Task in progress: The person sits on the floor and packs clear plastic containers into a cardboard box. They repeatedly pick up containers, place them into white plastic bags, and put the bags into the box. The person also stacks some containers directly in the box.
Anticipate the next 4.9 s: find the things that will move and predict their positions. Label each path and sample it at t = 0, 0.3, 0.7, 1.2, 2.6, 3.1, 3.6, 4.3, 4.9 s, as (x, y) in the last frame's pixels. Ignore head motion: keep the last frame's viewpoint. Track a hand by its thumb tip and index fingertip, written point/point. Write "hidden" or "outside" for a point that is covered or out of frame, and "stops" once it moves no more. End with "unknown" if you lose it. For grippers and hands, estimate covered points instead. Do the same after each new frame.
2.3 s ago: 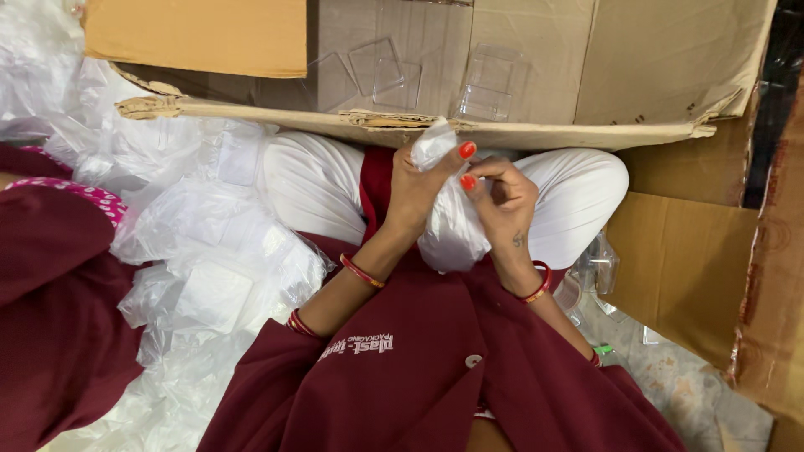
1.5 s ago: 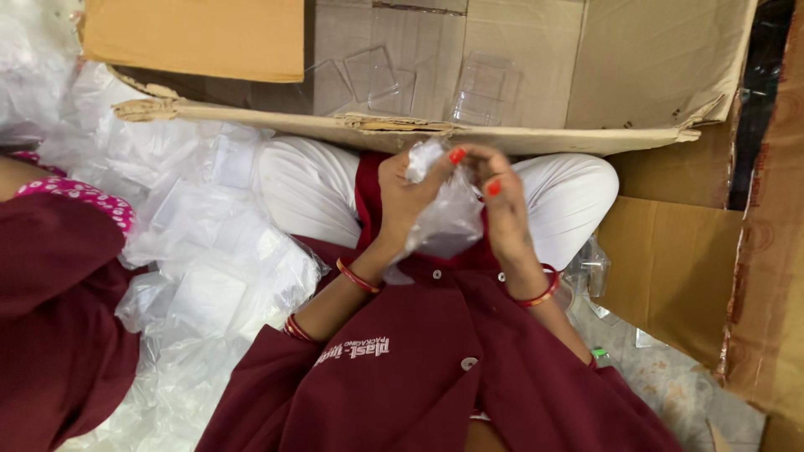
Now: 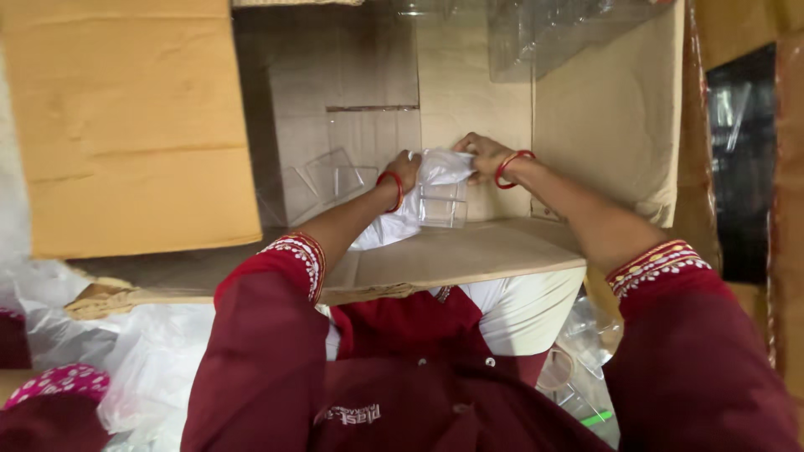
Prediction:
white plastic bags: (408, 195) (405, 153) (369, 372) (385, 377) hidden hidden (259, 144) (350, 98) (348, 91)
stack of clear plastic containers: (553, 35) (553, 35) (553, 35) (553, 35) (553, 35) (553, 35) (553, 35) (526, 5) (519, 1)
clear plastic container: (441, 211) (441, 211) (441, 211) (441, 211) (441, 211) (416, 186) (433, 185) stops
clear plastic container: (445, 173) (444, 115) (382, 367) (386, 376) hidden hidden hidden hidden hidden
left hand: (425, 143)/(418, 148) (412, 64)/(414, 95) (297, 318)/(310, 296) (317, 334)/(323, 313) unknown
right hand: (468, 164)/(455, 148) (483, 94)/(463, 72) (437, 335)/(446, 305) (419, 305)/(411, 292) (441, 186)/(431, 163) (429, 205)/(415, 168) (460, 112)/(488, 93) (459, 57)/(518, 78) (448, 57)/(534, 48)

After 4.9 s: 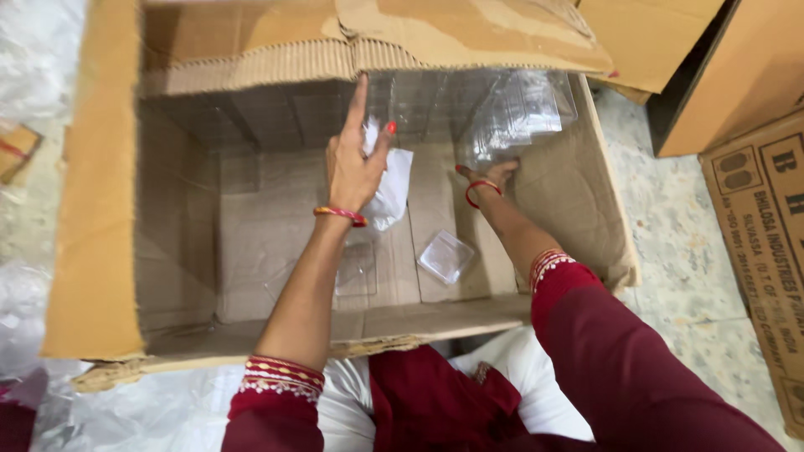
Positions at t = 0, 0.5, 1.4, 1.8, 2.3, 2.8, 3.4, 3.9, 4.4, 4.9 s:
white plastic bags: (387, 180) (387, 183) (402, 204) (414, 213) (407, 236) (406, 273) (401, 238) (470, 348) outside (482, 449)
stack of clear plastic containers: (515, 119) (519, 131) (533, 160) (532, 177) (484, 228) (471, 252) (466, 260) stops
left hand: (390, 128)/(357, 72) (385, 132)/(357, 75) (410, 146)/(394, 98) (430, 138)/(420, 151) (446, 164)/(440, 152) (478, 247)/(474, 216) (415, 208)/(418, 160) (473, 312)/(467, 296) (496, 402)/(494, 395) (426, 355)/(448, 354)
right hand: (453, 161)/(522, 155) (463, 181)/(515, 167) (471, 210)/(517, 179) (477, 242)/(508, 201) (473, 277)/(477, 252) (464, 298)/(461, 258) (530, 248)/(531, 226) (515, 338)/(513, 330) (538, 430)/(521, 409) (566, 354)/(548, 328)

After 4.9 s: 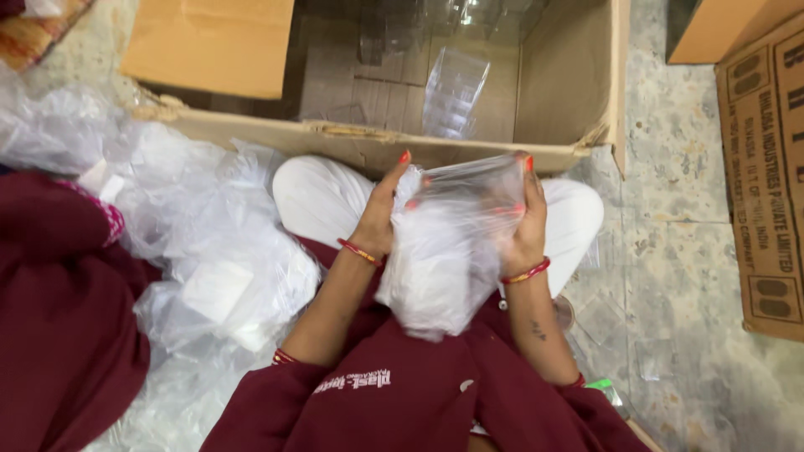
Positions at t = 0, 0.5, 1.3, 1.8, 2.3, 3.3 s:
white plastic bags: (446, 249) (434, 88) (374, 216) (398, 248) (206, 225) (446, 76)
left hand: (408, 165)/(427, 173) (437, 66)/(433, 64) (371, 177)/(391, 190) (340, 184)/(362, 173) (163, 159)/(175, 177) outside
right hand: (526, 165)/(515, 150) (485, 77)/(482, 63) (446, 159)/(445, 144) (440, 171)/(441, 173) (552, 133)/(545, 128) (488, 22)/(488, 17)

